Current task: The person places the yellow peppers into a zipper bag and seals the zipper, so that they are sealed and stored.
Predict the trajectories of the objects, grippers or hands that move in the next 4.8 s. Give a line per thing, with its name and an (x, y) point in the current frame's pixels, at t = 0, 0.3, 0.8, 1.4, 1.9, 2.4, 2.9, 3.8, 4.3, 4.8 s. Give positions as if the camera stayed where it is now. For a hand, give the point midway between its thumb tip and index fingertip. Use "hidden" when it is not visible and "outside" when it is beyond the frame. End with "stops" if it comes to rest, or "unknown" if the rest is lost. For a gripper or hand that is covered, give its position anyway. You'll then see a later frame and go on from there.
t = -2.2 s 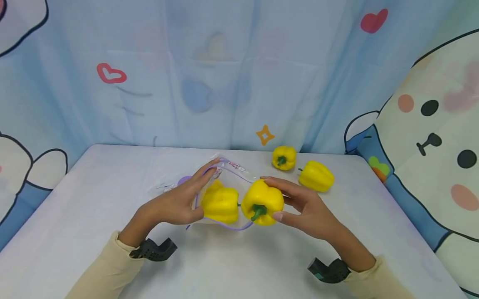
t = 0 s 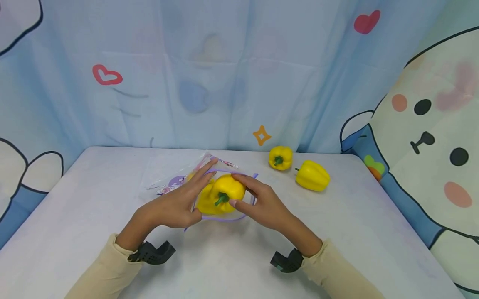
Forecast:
clear zipper bag with purple seal: (208, 188) (207, 186) (207, 185) (215, 186) (222, 187) (223, 194) (217, 204) stops
yellow bell pepper: (227, 193) (225, 191) (227, 189) (228, 190) (226, 196) (225, 206) (221, 219) (218, 224) stops
right hand: (245, 187) (244, 185) (247, 186) (251, 184) (256, 183) (251, 198) (269, 190) (302, 158) (317, 162) (320, 168)

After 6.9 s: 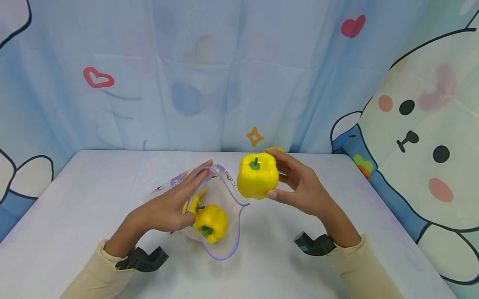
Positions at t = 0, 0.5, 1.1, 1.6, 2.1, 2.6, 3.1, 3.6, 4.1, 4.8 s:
yellow bell pepper: (211, 224) (210, 224) (212, 235) (210, 227) (210, 225) (209, 222) (209, 222) hidden hidden (192, 210)
yellow bell pepper: (257, 175) (245, 188) (219, 209) (220, 202) (221, 198) (219, 194) (215, 193) (212, 196) (209, 206) (212, 210)
right hand: (279, 171) (266, 185) (241, 206) (240, 201) (240, 199) (241, 194) (240, 195) (241, 193) (250, 182) (261, 170)

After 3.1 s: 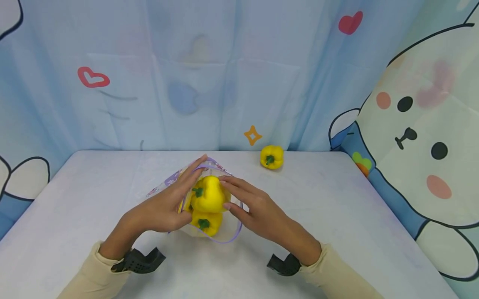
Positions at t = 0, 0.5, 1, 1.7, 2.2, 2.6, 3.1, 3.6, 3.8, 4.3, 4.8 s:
yellow bell pepper: (207, 222) hidden hidden (189, 210) (189, 211) (191, 210) stops
yellow bell pepper: (209, 194) (206, 197) (204, 208) (207, 212) (207, 213) stops
right hand: (238, 194) (239, 192) (247, 181) (258, 170) (278, 160) (285, 158) (288, 152) stops

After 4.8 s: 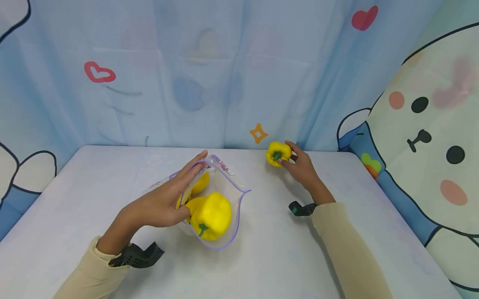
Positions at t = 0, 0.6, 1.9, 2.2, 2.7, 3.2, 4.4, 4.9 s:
yellow bell pepper: (213, 216) (213, 216) (211, 220) (210, 223) (204, 228) (204, 219) stops
yellow bell pepper: (278, 154) (267, 153) (235, 185) (224, 195) (218, 210) (215, 194) (212, 186) (211, 185)
right hand: (294, 150) (284, 150) (259, 179) (248, 189) (241, 202) (238, 190) (238, 188) (235, 190)

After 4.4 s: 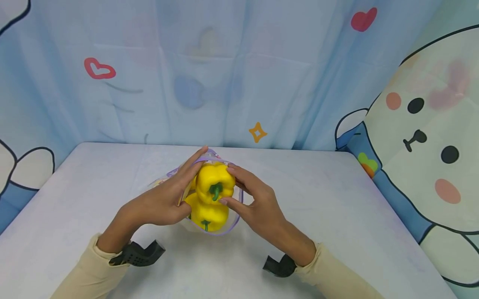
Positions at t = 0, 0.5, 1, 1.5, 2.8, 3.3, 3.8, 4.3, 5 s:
left hand: (214, 180) (213, 179) (215, 179) (212, 178) (211, 174) (211, 174) (208, 172) (209, 173) (213, 176)

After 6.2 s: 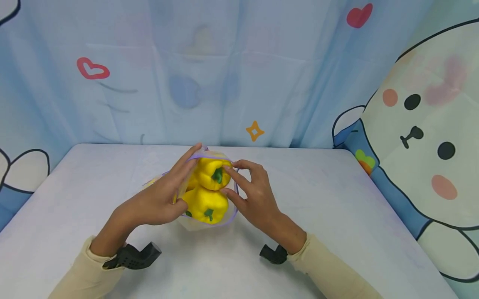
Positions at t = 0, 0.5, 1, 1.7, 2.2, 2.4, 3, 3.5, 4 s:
clear zipper bag with purple seal: (207, 189) (205, 189) (206, 189) (202, 189) (200, 179) (198, 177) (207, 201) (209, 194) (212, 188)
yellow bell pepper: hidden hidden hidden hidden hidden hidden (205, 234) (203, 224) (209, 217)
yellow bell pepper: (209, 206) (206, 206) (206, 208) (205, 204) (202, 183) (197, 177) (211, 197) (215, 188) (219, 185)
yellow bell pepper: (214, 173) (213, 173) (215, 174) (217, 172) (227, 166) (227, 165) (247, 182) (249, 180) (254, 175)
left hand: (208, 175) (205, 173) (206, 174) (201, 184) (186, 169) (177, 165) (167, 161) (192, 162) (196, 161)
right hand: (238, 179) (251, 168) (251, 173) (255, 169) (265, 161) (268, 158) (289, 156) (287, 152) (294, 150)

